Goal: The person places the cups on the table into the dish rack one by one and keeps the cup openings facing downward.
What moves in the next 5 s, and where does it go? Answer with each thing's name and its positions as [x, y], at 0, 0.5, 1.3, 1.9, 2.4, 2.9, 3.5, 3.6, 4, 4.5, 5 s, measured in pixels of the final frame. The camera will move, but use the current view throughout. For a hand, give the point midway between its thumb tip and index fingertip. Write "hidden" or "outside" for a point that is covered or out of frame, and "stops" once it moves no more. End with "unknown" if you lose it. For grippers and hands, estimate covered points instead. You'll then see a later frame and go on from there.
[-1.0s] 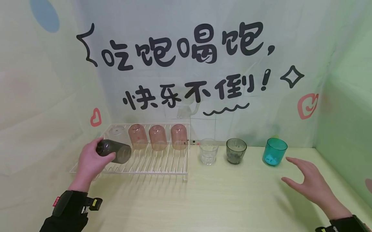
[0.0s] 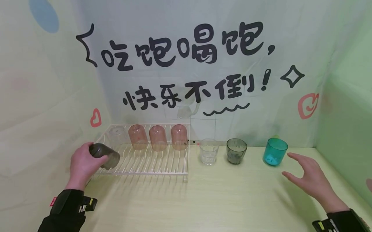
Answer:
left hand: [101, 148] [103, 149] [106, 150] [103, 149] [104, 147] [107, 145] [114, 144] [116, 145] [121, 147] [126, 149] [130, 150]
right hand: [279, 162] [277, 161] [275, 158] [274, 156] [274, 152] [274, 150] [275, 149] [275, 149] [275, 151] [274, 151] [271, 152]

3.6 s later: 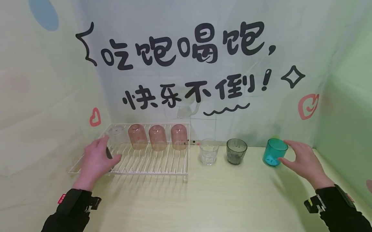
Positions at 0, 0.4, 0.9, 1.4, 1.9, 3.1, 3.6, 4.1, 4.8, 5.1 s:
teal cup: [275, 152] [275, 152] [275, 152] [275, 152] [275, 152] [277, 154] [282, 155] [283, 153] [275, 149] [271, 148]
left hand: [115, 144] [120, 146] [125, 148] [129, 149] [137, 151] [148, 152] [155, 152] [161, 152] [169, 153] [172, 152]
right hand: [275, 150] [275, 152] [274, 152] [272, 152] [267, 152] [272, 157] [278, 158] [279, 158] [273, 154] [270, 154]

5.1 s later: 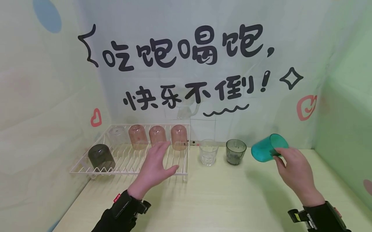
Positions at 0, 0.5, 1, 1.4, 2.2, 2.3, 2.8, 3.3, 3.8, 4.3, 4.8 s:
teal cup: [269, 148] [262, 147] [255, 145] [249, 144] [235, 144] [234, 145] [225, 149] [220, 153] [219, 155] [216, 155] [209, 153]
right hand: [269, 154] [262, 153] [257, 152] [252, 152] [243, 151] [242, 151] [235, 154] [230, 159] [228, 160] [228, 160] [231, 158]

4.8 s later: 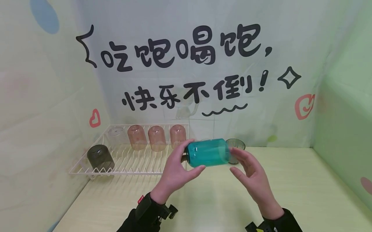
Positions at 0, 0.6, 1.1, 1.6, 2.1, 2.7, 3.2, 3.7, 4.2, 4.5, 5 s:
teal cup: [208, 153] [197, 151] [188, 151] [178, 149] [170, 150] [163, 151] [155, 151] [146, 151] [138, 152] [135, 153] [134, 156]
left hand: [196, 152] [187, 150] [179, 149] [170, 149] [163, 149] [155, 150] [148, 149] [141, 149] [134, 149] stops
right hand: [229, 158] [233, 157] [236, 157] [239, 157] [241, 157] [244, 158] [248, 158] [251, 159] [255, 159] stops

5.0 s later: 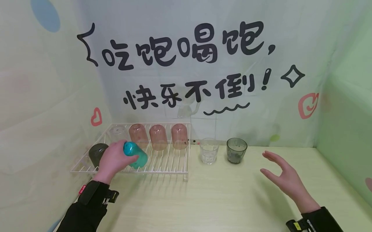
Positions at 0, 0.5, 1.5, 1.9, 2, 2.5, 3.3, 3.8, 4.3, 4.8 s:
left hand: [132, 149] [132, 149] [131, 151] [130, 148] [130, 147] [128, 145] [129, 144] [132, 145] [137, 147] [145, 150]
right hand: [257, 159] [255, 158] [247, 156] [245, 155] [244, 155] [241, 154] [237, 152] [235, 151] [232, 151] [229, 151]

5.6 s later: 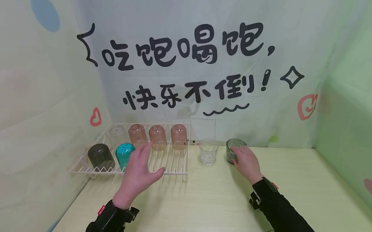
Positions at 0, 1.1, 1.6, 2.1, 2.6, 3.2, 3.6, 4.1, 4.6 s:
gray faceted glass: [235, 150] [238, 151] [239, 152] [242, 151] [245, 150] [245, 146] [243, 144] [239, 142] [233, 144]
left hand: [158, 154] [175, 155] [178, 154] [184, 152] [187, 152] [190, 150] [194, 150] [196, 149] [201, 150]
right hand: [228, 152] [233, 156] [235, 157] [237, 157] [241, 156] [244, 153] [242, 152] [239, 151] [236, 154]

